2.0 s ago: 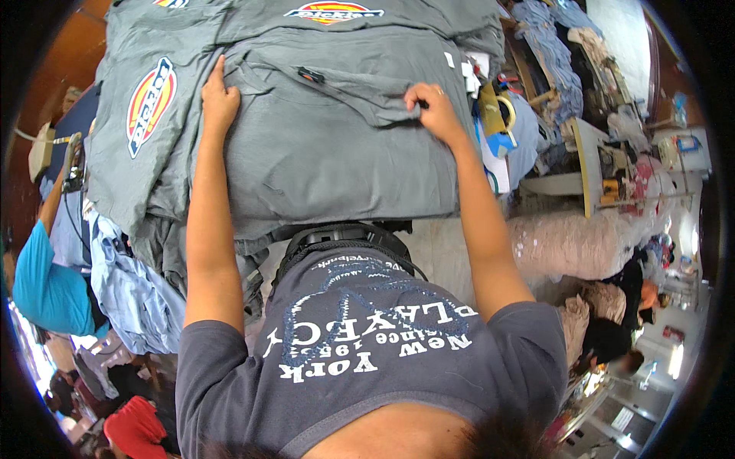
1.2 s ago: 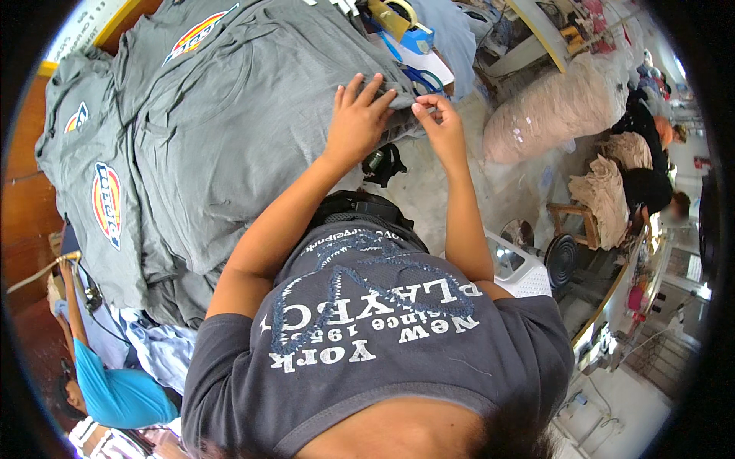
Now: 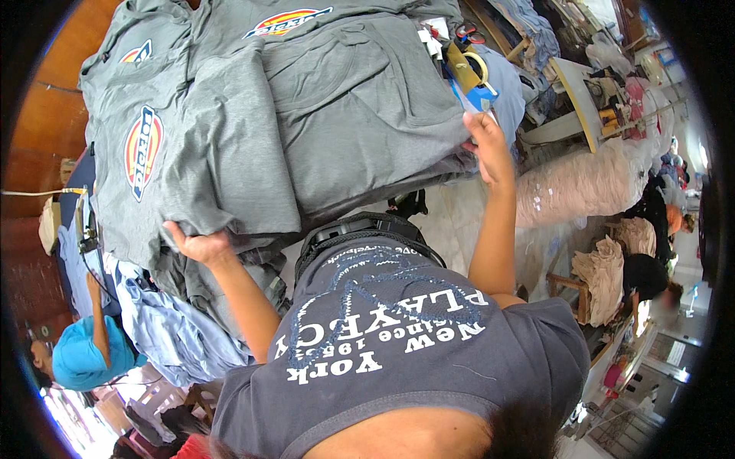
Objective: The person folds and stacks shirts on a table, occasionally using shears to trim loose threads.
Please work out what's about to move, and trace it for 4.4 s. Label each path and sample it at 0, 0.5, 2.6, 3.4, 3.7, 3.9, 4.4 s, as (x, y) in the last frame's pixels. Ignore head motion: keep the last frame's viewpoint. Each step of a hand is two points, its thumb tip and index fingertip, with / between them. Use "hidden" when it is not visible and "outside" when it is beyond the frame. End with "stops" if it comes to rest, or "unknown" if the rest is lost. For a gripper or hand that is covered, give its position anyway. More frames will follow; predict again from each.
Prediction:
small bunch of gray T-shirts: (224, 155) (236, 146) (250, 154) stops
thick bunch of gray T-shirts: (367, 115) (367, 115) (367, 115) (367, 115) (387, 120) (371, 115) (363, 114)
left hand: (164, 222)/(172, 197) (192, 232)/(198, 201) (285, 72)/(285, 59) (280, 68)/(284, 51) (344, 83)/(351, 64) (449, 154)/(458, 128) (454, 136)/(450, 113)
right hand: (466, 116)/(467, 122) (196, 267)/(192, 251) (317, 78)/(322, 79) (454, 81)/(460, 76) (468, 144)/(473, 145) (461, 138)/(468, 135) (468, 118)/(469, 112)

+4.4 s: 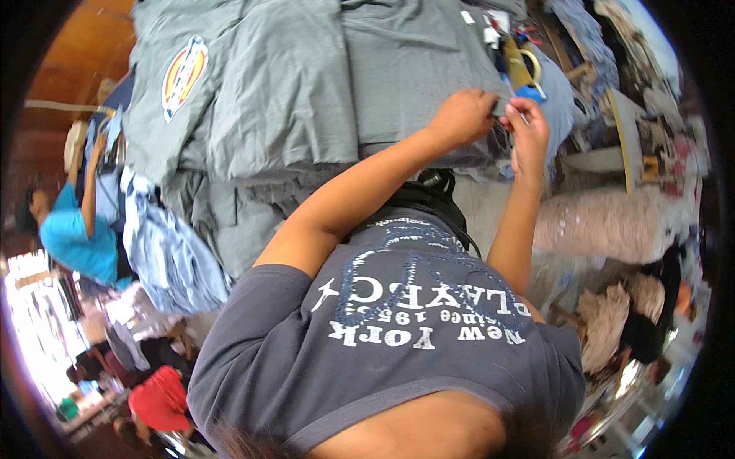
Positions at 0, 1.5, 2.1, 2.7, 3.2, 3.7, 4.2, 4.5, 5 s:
thick bunch of gray T-shirts: (408, 80) (412, 78) (419, 58) (425, 64) (428, 62) (403, 54) (421, 62) (432, 64) (429, 56)
left hand: (494, 123)/(494, 100) (488, 74)/(481, 53) (480, 75)/(467, 50) (479, 70)/(470, 49) (448, 43)/(440, 33) (420, 28)/(404, 13) (448, 48)/(436, 35) (454, 57)/(445, 45) (474, 80)/(464, 65)
right hand: (511, 109)/(514, 104) (505, 68)/(501, 53) (492, 64)/(489, 60) (508, 95)/(516, 98) (500, 116)/(498, 108) (495, 133)/(495, 123) (484, 118)/(490, 95) (500, 117)/(499, 108) (489, 89)/(496, 77)

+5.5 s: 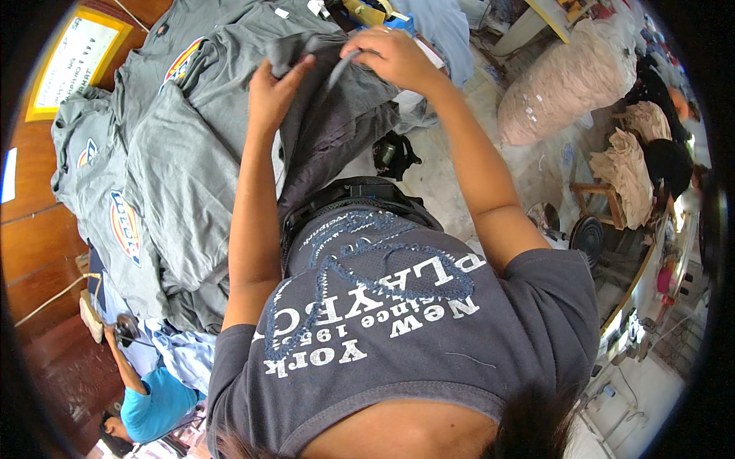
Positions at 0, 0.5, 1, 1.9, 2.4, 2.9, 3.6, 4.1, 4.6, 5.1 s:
thick bunch of gray T-shirts: (276, 80) (268, 75) (273, 85) (268, 84) (266, 79) (272, 89) (205, 120) (194, 134) (187, 149) (179, 154)
left hand: (320, 65)/(300, 58) (319, 70)/(299, 60) (264, 59)/(246, 51) (268, 62)/(251, 56) (312, 60)/(291, 50) (277, 57)/(263, 50) (162, 116)/(153, 115) (144, 204)/(150, 189) (147, 203)/(149, 190) (143, 192)/(136, 191)
right hand: (358, 59)/(351, 54) (381, 76)/(375, 67) (357, 95)/(352, 85) (375, 102)/(384, 78) (333, 67)/(332, 36) (358, 66)/(344, 56) (386, 118)/(380, 100) (384, 87)/(381, 78) (394, 81)/(395, 84) (244, 137)/(244, 134)

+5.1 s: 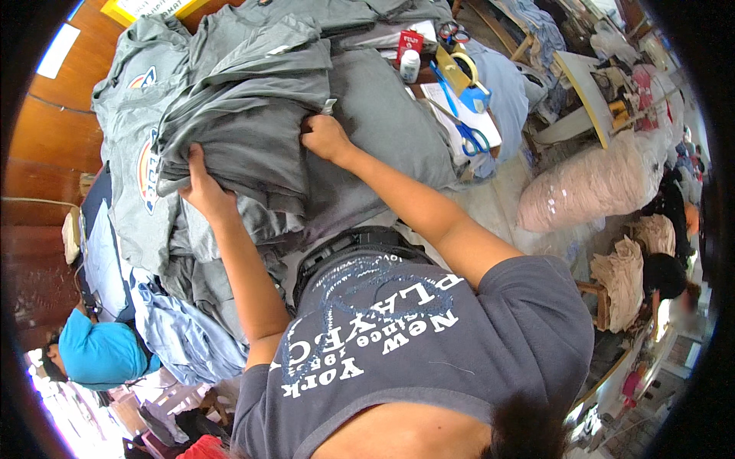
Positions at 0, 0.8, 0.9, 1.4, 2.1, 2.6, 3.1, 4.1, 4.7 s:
thick bunch of gray T-shirts: (243, 126) (239, 134) (237, 141) stops
left hand: (200, 145)/(190, 141) (192, 229)/(167, 230) (205, 163)/(178, 149) (213, 141)/(186, 133) (204, 144)/(183, 135) (195, 147)/(178, 139) (195, 147)/(179, 139) (201, 139)/(181, 133) (201, 135)/(182, 128)
right hand: (307, 138)/(307, 135) (168, 174)/(157, 161) (172, 147)/(162, 140) (314, 111)/(308, 104) (316, 90)/(312, 76) (300, 156)/(297, 146) (312, 141)/(300, 136) (334, 87)/(329, 69) (449, 104)/(454, 97)

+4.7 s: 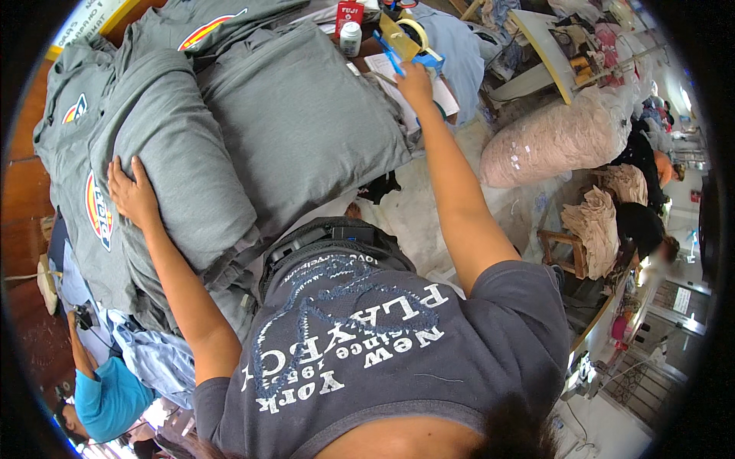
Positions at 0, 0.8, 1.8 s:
blue pen: (389, 54) hidden (421, 52)
right hand: (396, 73)/(401, 65) (391, 26)/(389, 22) (433, 17)/(417, 20)

